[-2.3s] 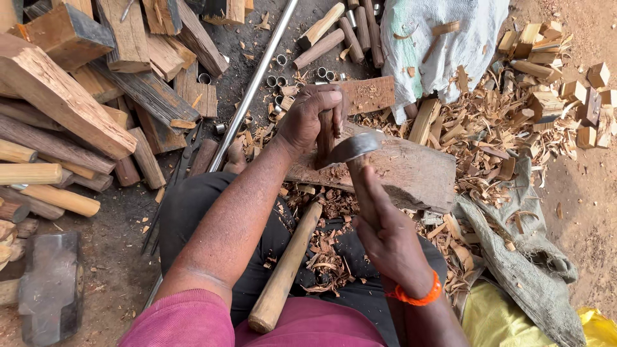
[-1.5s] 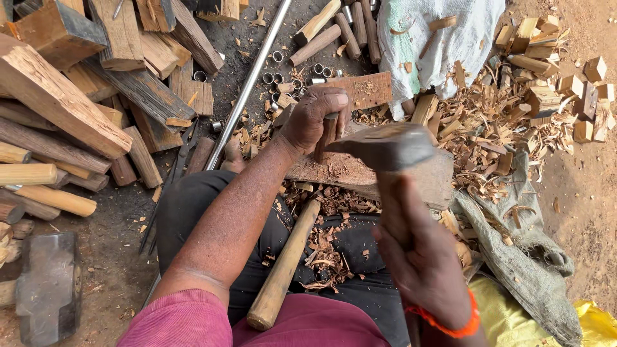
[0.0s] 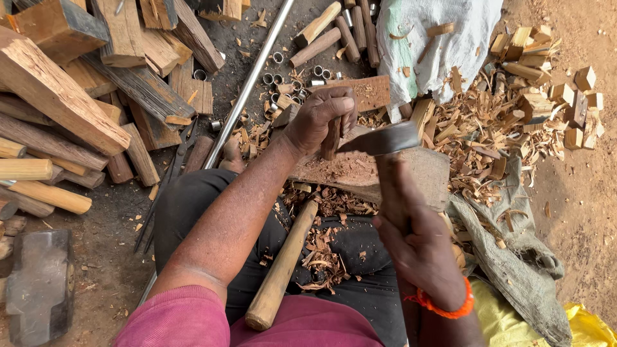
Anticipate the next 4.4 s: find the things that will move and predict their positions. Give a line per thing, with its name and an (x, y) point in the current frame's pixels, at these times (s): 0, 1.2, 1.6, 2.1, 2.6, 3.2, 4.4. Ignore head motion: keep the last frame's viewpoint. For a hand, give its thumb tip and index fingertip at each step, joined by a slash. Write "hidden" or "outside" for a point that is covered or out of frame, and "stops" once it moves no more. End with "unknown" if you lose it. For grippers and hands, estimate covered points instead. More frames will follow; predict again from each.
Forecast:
adze with wooden handle: (392, 178) (376, 180) (376, 183) (372, 178) (366, 182) (401, 186) (371, 181)
left hand: (347, 106)/(339, 121) (350, 105)/(344, 121) (348, 106)/(343, 125) (349, 99)/(343, 121) (346, 94)/(342, 113) (338, 93)/(336, 120) (332, 81)/(331, 111)
right hand: (378, 223)/(400, 164) (371, 217)/(390, 156) (364, 223)/(381, 166) (362, 217)/(380, 155) (360, 220)/(371, 162) (389, 231)/(415, 171) (358, 222)/(374, 163)

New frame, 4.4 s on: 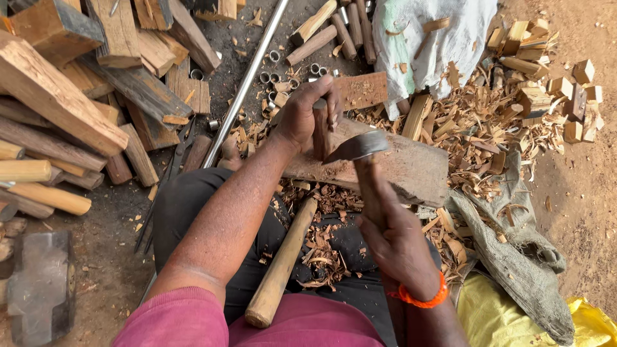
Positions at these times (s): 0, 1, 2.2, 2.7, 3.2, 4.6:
adze with wooden handle: (369, 178) (386, 180) (359, 180) (369, 180) (375, 183) (407, 197)
left hand: (328, 79)/(328, 109) (334, 94)/(329, 122) (342, 99)/(335, 117) (343, 97)/(334, 116) (335, 92)/(328, 125) (322, 78)/(343, 103)
right hand: (357, 220)/(372, 161) (376, 225)/(397, 165) (357, 219)/(365, 161) (363, 219)/(374, 163) (366, 221)/(380, 162) (392, 232)/(419, 183)

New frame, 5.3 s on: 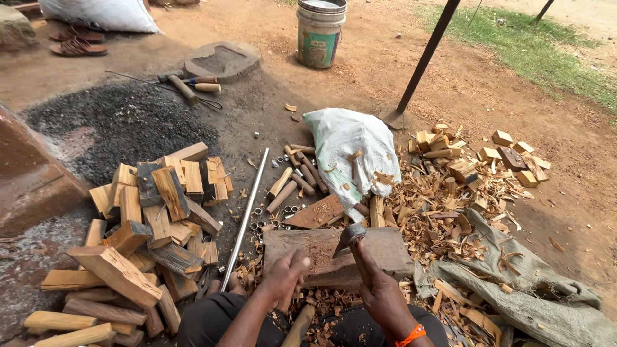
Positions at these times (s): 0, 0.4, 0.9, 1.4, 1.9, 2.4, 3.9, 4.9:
adze with wooden handle: (361, 260) (381, 274) (376, 280) (382, 272) (384, 268) (369, 241) (441, 208) (414, 193)
short dark wooden handle piece: (288, 293) hidden hidden hidden (305, 279) (318, 206) (322, 212) (320, 211)
left hand: (308, 260)/(302, 260) outside outside outside (311, 244)/(311, 248) (326, 186)/(323, 197) (326, 200)/(322, 199) (322, 191)/(323, 197)
right hand: (366, 288)/(363, 244) (377, 298)/(385, 254) (379, 308)/(377, 264) (384, 310)/(384, 260) (384, 301)/(385, 252) (373, 277)/(376, 235) (394, 232)/(421, 194) (407, 239)/(428, 197)

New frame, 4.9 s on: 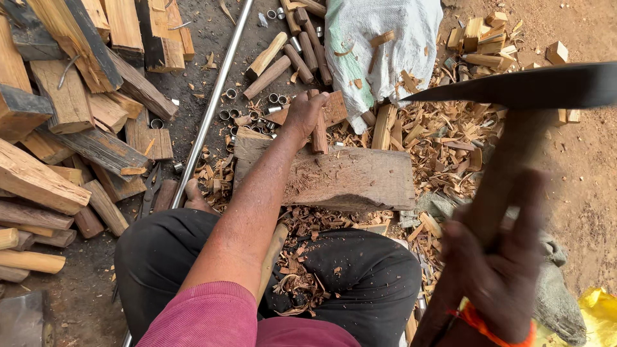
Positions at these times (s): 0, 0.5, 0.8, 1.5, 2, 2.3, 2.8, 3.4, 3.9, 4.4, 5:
adze with wooden handle: (503, 173) (448, 170) (402, 178) (379, 174) (382, 172) (388, 175) (410, 176) (375, 171) (416, 177) (489, 183) (409, 173)
left hand: (327, 95)/(326, 102) (324, 106)/(319, 105) (322, 102)/(319, 106) (317, 97)/(313, 104) (322, 100)/(316, 100) (324, 104)/(311, 103) (322, 93)/(319, 106) (329, 105)/(325, 101) (324, 99)/(319, 98) (327, 105)/(323, 100) (323, 101)/(318, 103)
right hand: (454, 239)/(529, 195) (420, 239)/(470, 183) (380, 218)/(416, 159) (369, 220)/(390, 169) (367, 218)/(389, 168) (369, 218)/(394, 163) (383, 222)/(423, 166) (367, 221)/(381, 165) (386, 219)/(425, 158) (420, 231)/(503, 181) (382, 216)/(421, 159)

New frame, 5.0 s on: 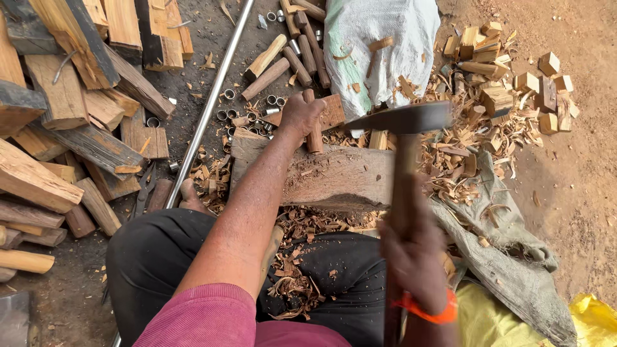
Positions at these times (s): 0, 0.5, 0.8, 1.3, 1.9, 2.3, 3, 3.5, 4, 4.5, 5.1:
adze with wooden handle: (404, 178) (421, 183) (432, 180) (397, 174) (484, 188) (394, 182) (410, 222) (391, 237) stops
short dark wooden handle piece: (312, 121) (313, 123) (314, 124) (315, 120) (316, 125) (317, 126) (320, 164) (243, 113) (260, 122) (257, 128) (263, 169)
wide wooden chopping block: (322, 174) (322, 174) (322, 174) (322, 174) (322, 174) (322, 174) (322, 174) (322, 174) (335, 190) (333, 195) (337, 188)
left hand: (319, 107)/(315, 108) (318, 108)/(312, 112) (327, 108)/(319, 108) (321, 107)/(314, 107) (323, 104)/(313, 109) (322, 110)/(305, 97) (332, 164)/(321, 159) (237, 116)/(241, 119) (251, 118)/(257, 125) (246, 128)/(251, 133) (276, 183)/(276, 159)
right hand: (378, 220)/(417, 165) (388, 224)/(436, 171) (407, 239)/(449, 189) (382, 233)/(411, 182) (421, 240)/(483, 193) (375, 231)/(403, 179) (394, 261)/(434, 220) (412, 236)/(433, 217) (410, 213)/(415, 208) (408, 214)/(426, 206) (392, 282)/(411, 229)

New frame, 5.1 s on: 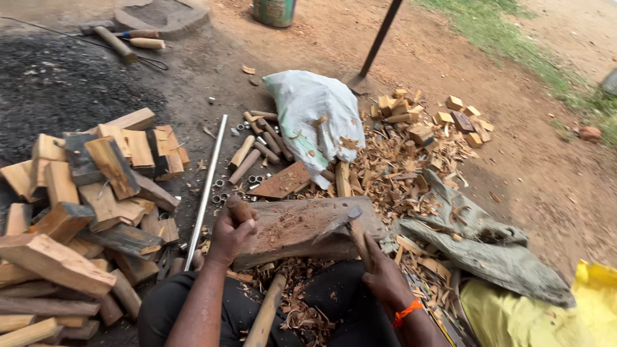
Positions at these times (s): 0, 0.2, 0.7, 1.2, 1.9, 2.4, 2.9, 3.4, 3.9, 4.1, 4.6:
adze with wooden handle: (362, 243) (368, 246) (372, 237) (378, 243) (374, 227) (381, 230) (374, 234) (363, 235) stops
short dark wooden handle piece: (240, 214) (241, 215) (229, 204) (226, 196) (218, 177) (223, 162) (270, 211) (250, 187) (258, 187) (260, 187) (266, 185)
hammer with light wooden handle: (267, 311) (267, 311) (267, 311) (267, 311) (267, 311) (267, 311) (267, 311) (268, 309) (313, 293) (331, 282) (302, 201)
left hand: (252, 222)/(249, 205) (256, 222)/(252, 207) (232, 207)/(238, 190) (217, 186)/(232, 188) (211, 182)/(214, 180) (226, 163)/(219, 166) (265, 220)/(266, 202) (260, 196)/(258, 184) (267, 195)/(267, 179) (270, 196)/(269, 180) (275, 198)/(271, 189)
right hand: (367, 277)/(366, 228) (368, 271)/(372, 220) (361, 256)/(376, 216) (367, 255)/(382, 218) (365, 250)/(383, 215) (370, 256)/(388, 225) (364, 252)/(376, 221) (265, 282)/(284, 256) (291, 275)/(293, 254) (319, 277)/(309, 244) (308, 236)/(300, 183)

